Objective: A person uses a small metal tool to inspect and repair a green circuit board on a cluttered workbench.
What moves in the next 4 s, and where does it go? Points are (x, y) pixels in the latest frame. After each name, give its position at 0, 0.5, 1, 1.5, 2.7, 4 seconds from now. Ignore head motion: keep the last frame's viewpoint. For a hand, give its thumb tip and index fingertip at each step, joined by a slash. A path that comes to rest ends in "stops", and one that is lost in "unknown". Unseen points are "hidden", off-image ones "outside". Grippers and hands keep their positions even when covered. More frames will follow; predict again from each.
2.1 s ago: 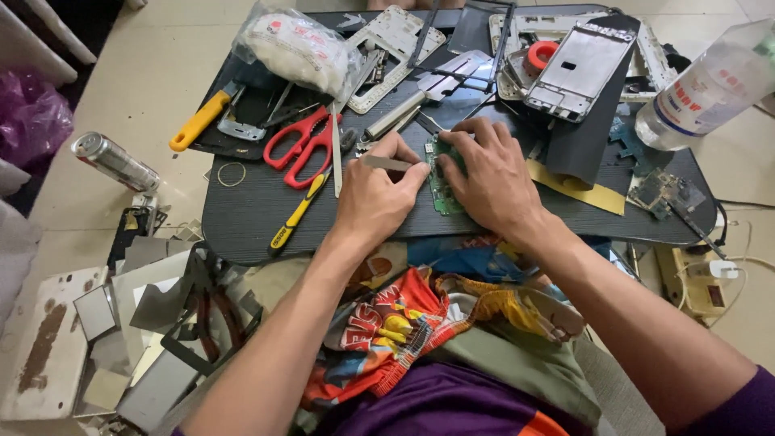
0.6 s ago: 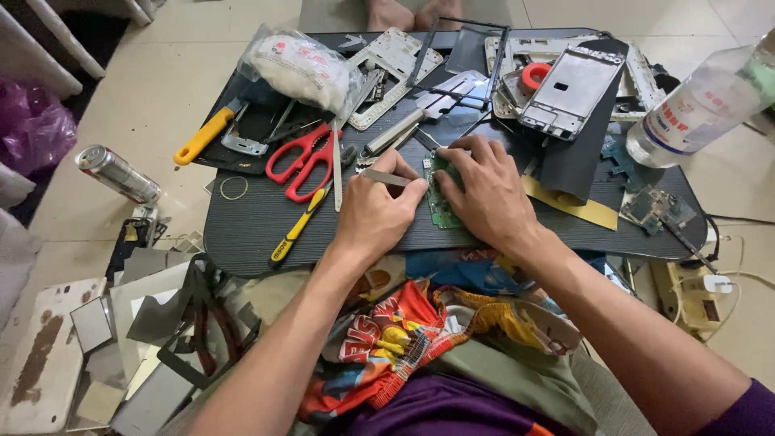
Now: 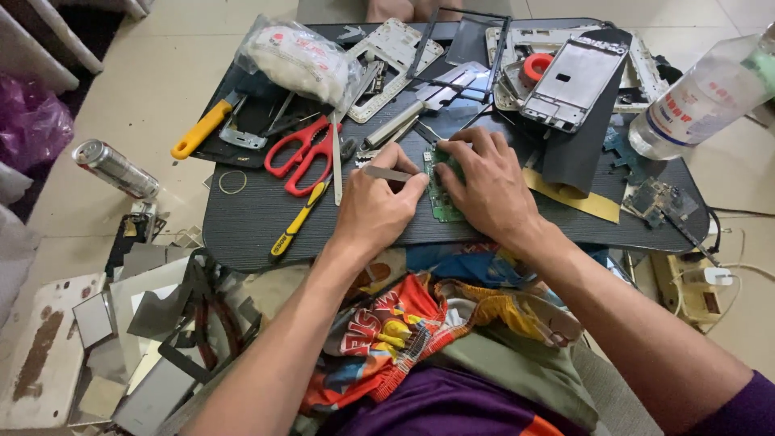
metal tweezers: (395, 176) (372, 162) (387, 177) (394, 181) (385, 169) (384, 172)
left hand: (422, 179)/(418, 179) (412, 160)/(397, 153) (419, 182)/(410, 176) (424, 185)/(418, 183) (415, 169)/(407, 168) (418, 178)/(408, 177)
right hand: (439, 165)/(438, 143) (460, 152)/(456, 137) (453, 204)/(451, 177) (443, 201)/(454, 178) (444, 198)/(455, 176) (437, 194)/(438, 167)

